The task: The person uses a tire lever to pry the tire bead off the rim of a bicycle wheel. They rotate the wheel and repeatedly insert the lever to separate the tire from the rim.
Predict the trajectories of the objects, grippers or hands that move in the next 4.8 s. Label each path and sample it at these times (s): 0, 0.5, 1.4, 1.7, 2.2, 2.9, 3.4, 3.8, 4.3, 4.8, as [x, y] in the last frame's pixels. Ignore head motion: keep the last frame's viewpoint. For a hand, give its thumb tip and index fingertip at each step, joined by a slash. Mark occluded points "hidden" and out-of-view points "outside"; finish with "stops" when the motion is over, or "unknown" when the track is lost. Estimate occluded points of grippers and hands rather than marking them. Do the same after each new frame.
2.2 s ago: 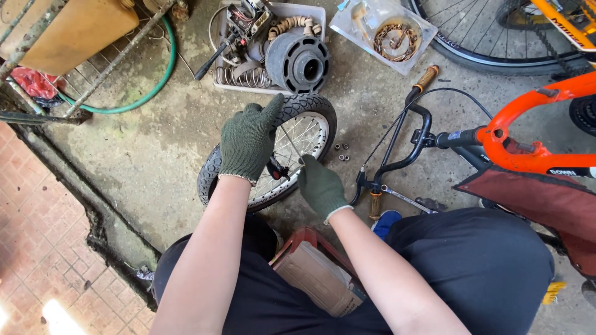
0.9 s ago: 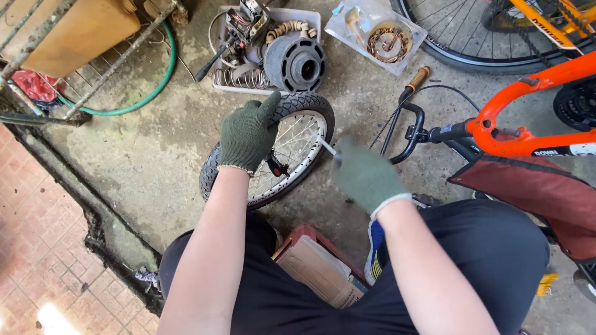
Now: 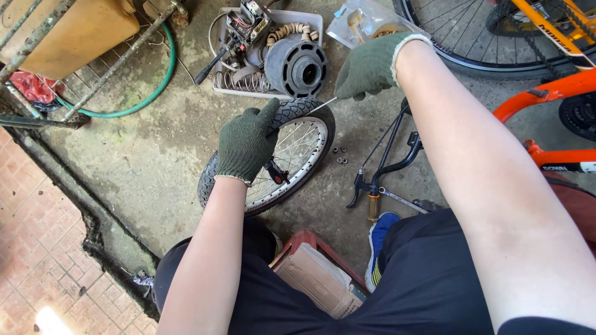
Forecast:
thin metal tire lever tool: [328, 103] [330, 111] [317, 122] [326, 114] [328, 114] [339, 113] [333, 116] [330, 120] [333, 122] [312, 139]
screwdriver with red and black handle: [272, 168] [270, 168] [270, 172] [267, 172] [270, 172] [272, 173] [273, 178] [273, 176] [273, 181] [268, 172]
left hand: [273, 129]/[275, 102] [273, 130]/[274, 104] [276, 141]/[279, 112] [277, 140]/[277, 116] [277, 140]/[280, 113] [273, 138]/[277, 111] [278, 144]/[281, 115] [279, 140]/[283, 111] [280, 147]/[282, 118] [278, 140]/[277, 111]
right hand: [345, 93]/[349, 95] [346, 106]/[344, 102] [326, 122]/[341, 122] [338, 110]/[357, 112] [338, 98]/[351, 110] [356, 107]/[355, 102] [344, 102]/[347, 101] [341, 115]/[342, 111] [344, 117]/[349, 116] [327, 158]/[329, 157]

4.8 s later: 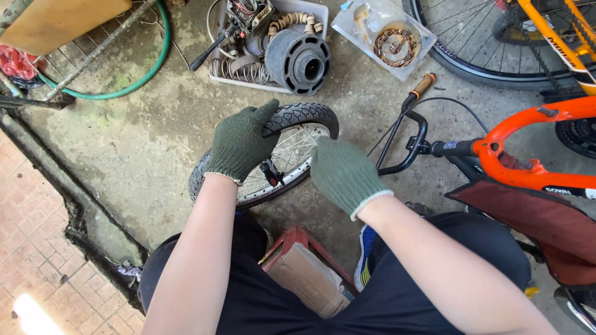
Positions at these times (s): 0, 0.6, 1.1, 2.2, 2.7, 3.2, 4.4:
thin metal tire lever tool: [312, 138] [306, 138] [307, 154] [291, 148] [283, 155] [288, 160] [342, 144]
screwdriver with red and black handle: [268, 173] [268, 174] [267, 177] [295, 216] stops
right hand: [327, 158]/[328, 156] [309, 163]/[311, 146] [303, 175]/[308, 162] [285, 164]/[296, 160] [274, 168]/[282, 172] [275, 182]/[279, 181] [350, 152]/[356, 150]

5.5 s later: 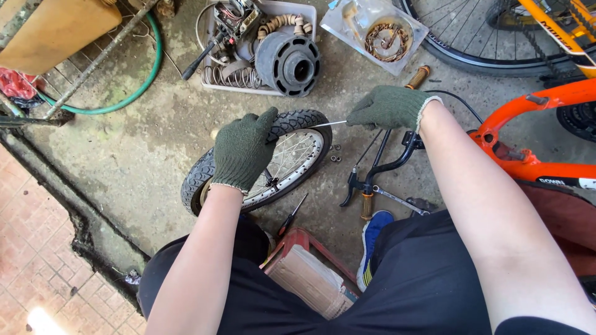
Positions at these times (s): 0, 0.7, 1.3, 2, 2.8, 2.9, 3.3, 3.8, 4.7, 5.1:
thin metal tire lever tool: [337, 123] [335, 128] [327, 126] [322, 137] [317, 161] [315, 161] [306, 159] [333, 148] [321, 157] [321, 149]
left hand: [269, 138]/[273, 113] [269, 143]/[274, 115] [264, 145]/[261, 115] [275, 145]/[268, 124] [279, 146]/[270, 122] [280, 147]/[271, 120] [279, 142]/[271, 119] [278, 144]/[270, 123] [283, 144]/[274, 122] [287, 142]/[276, 120]
right hand: [353, 122]/[361, 129] [348, 124]/[351, 123] [344, 130]/[343, 128] [337, 132]/[342, 133] [320, 171]/[326, 175] [319, 175]/[323, 173] [304, 181]/[310, 187] [344, 158]/[349, 156] [326, 171]/[330, 176] [325, 166]/[329, 168]

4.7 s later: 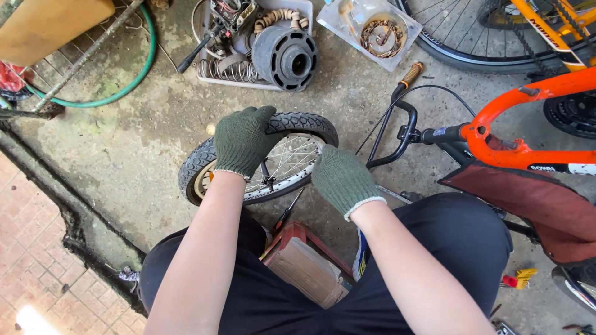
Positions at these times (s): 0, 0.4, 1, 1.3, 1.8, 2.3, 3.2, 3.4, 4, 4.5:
thin metal tire lever tool: [319, 148] [319, 140] [315, 149] [308, 162] [298, 161] [291, 166] [295, 153] [294, 150] [289, 155] [288, 155]
left hand: [281, 135]/[272, 112] [284, 133]/[273, 111] [288, 135]/[276, 111] [283, 140]/[277, 112] [273, 137]/[280, 110] [280, 137]/[279, 121] [291, 125]/[287, 120] [290, 123]/[285, 116] [289, 137]/[278, 118] [281, 125]/[274, 118]
right hand: [324, 162]/[328, 166] [323, 157]/[327, 159] [310, 170]/[315, 166] [299, 176]/[306, 171] [292, 172]/[285, 177] [280, 180]/[277, 179] [294, 149]/[284, 155] [285, 158]/[285, 159] [283, 169]/[290, 158] [282, 166]/[285, 167]

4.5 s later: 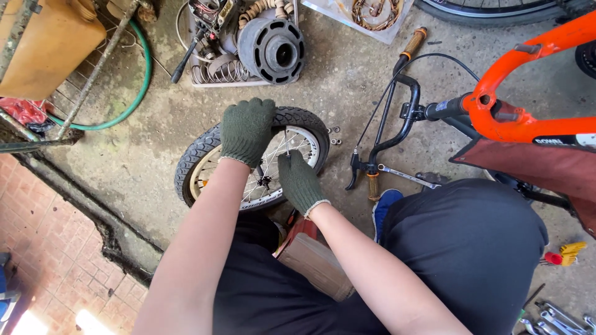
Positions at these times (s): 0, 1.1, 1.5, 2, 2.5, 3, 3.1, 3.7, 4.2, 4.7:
thin metal tire lever tool: [287, 148] [311, 167] [331, 149] [334, 149] [334, 146] [333, 143] [332, 145] [328, 137] [317, 141] [307, 154]
right hand: [282, 159]/[286, 160] [318, 174]/[329, 171] [344, 170]/[352, 167] [341, 158]/[347, 160] [342, 154]/[344, 154] [342, 155]/[343, 149] [341, 154]/[342, 149] [334, 148]/[340, 145] [321, 155]/[328, 154] [297, 177]/[306, 167]

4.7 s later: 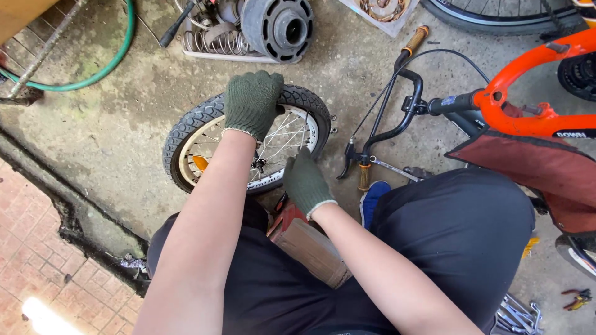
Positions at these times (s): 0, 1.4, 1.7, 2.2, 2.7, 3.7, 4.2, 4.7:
small bicycle wheel with white rim and black tire: [247, 140] [244, 144] [243, 141] [241, 141] [241, 143] [242, 147] [237, 148] [257, 132]
thin metal tire lever tool: [304, 140] [293, 154] [299, 188] [331, 139] [333, 137] [339, 134] [333, 135] [347, 122]
left hand: [279, 97]/[272, 88] [294, 111]/[287, 102] [291, 108]/[283, 97] [285, 106]/[277, 96] [286, 104]/[279, 96] [279, 106]/[272, 99] [271, 114]/[256, 101] [268, 114]/[254, 100]
right hand: [292, 162]/[301, 153] [286, 165]/[287, 167] [294, 204]/[298, 198] [339, 151]/[341, 151] [345, 141]/[343, 137] [348, 139]/[351, 140] [345, 136]/[344, 134] [360, 128]/[361, 129]

